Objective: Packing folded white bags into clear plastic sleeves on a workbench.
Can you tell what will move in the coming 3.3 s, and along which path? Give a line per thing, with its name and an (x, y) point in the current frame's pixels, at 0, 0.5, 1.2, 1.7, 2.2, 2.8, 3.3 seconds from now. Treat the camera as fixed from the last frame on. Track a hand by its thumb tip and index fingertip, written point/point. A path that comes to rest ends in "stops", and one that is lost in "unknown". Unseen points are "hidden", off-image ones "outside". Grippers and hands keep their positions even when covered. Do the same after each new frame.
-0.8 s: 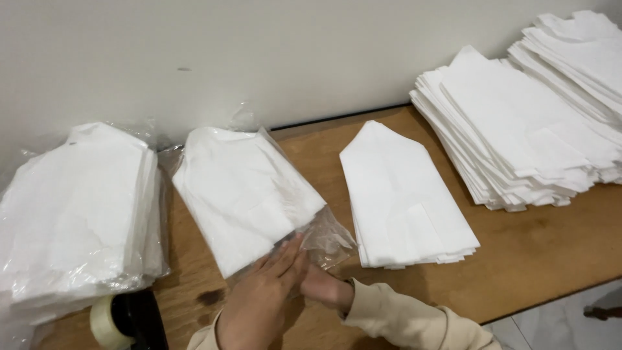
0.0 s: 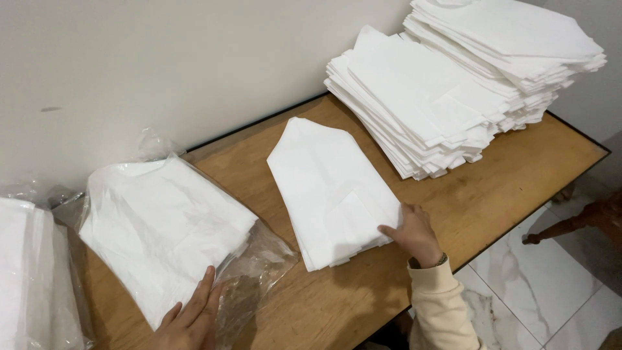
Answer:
small bunch of folded white bags: (333, 192) (333, 191) (335, 192) (339, 196) (347, 202) (335, 193) (333, 194)
left hand: (192, 326)/(222, 282) (230, 332)/(226, 282) (221, 330)/(225, 283) (221, 331)/(224, 285) (223, 333)/(223, 287) (223, 336)/(219, 289) (221, 339)/(217, 290)
right hand: (381, 224)/(402, 205) (375, 231)/(405, 205) (375, 231)/(406, 205) (401, 213)/(406, 218) (408, 225)/(420, 221) (371, 274)/(347, 268) (375, 262)/(372, 252)

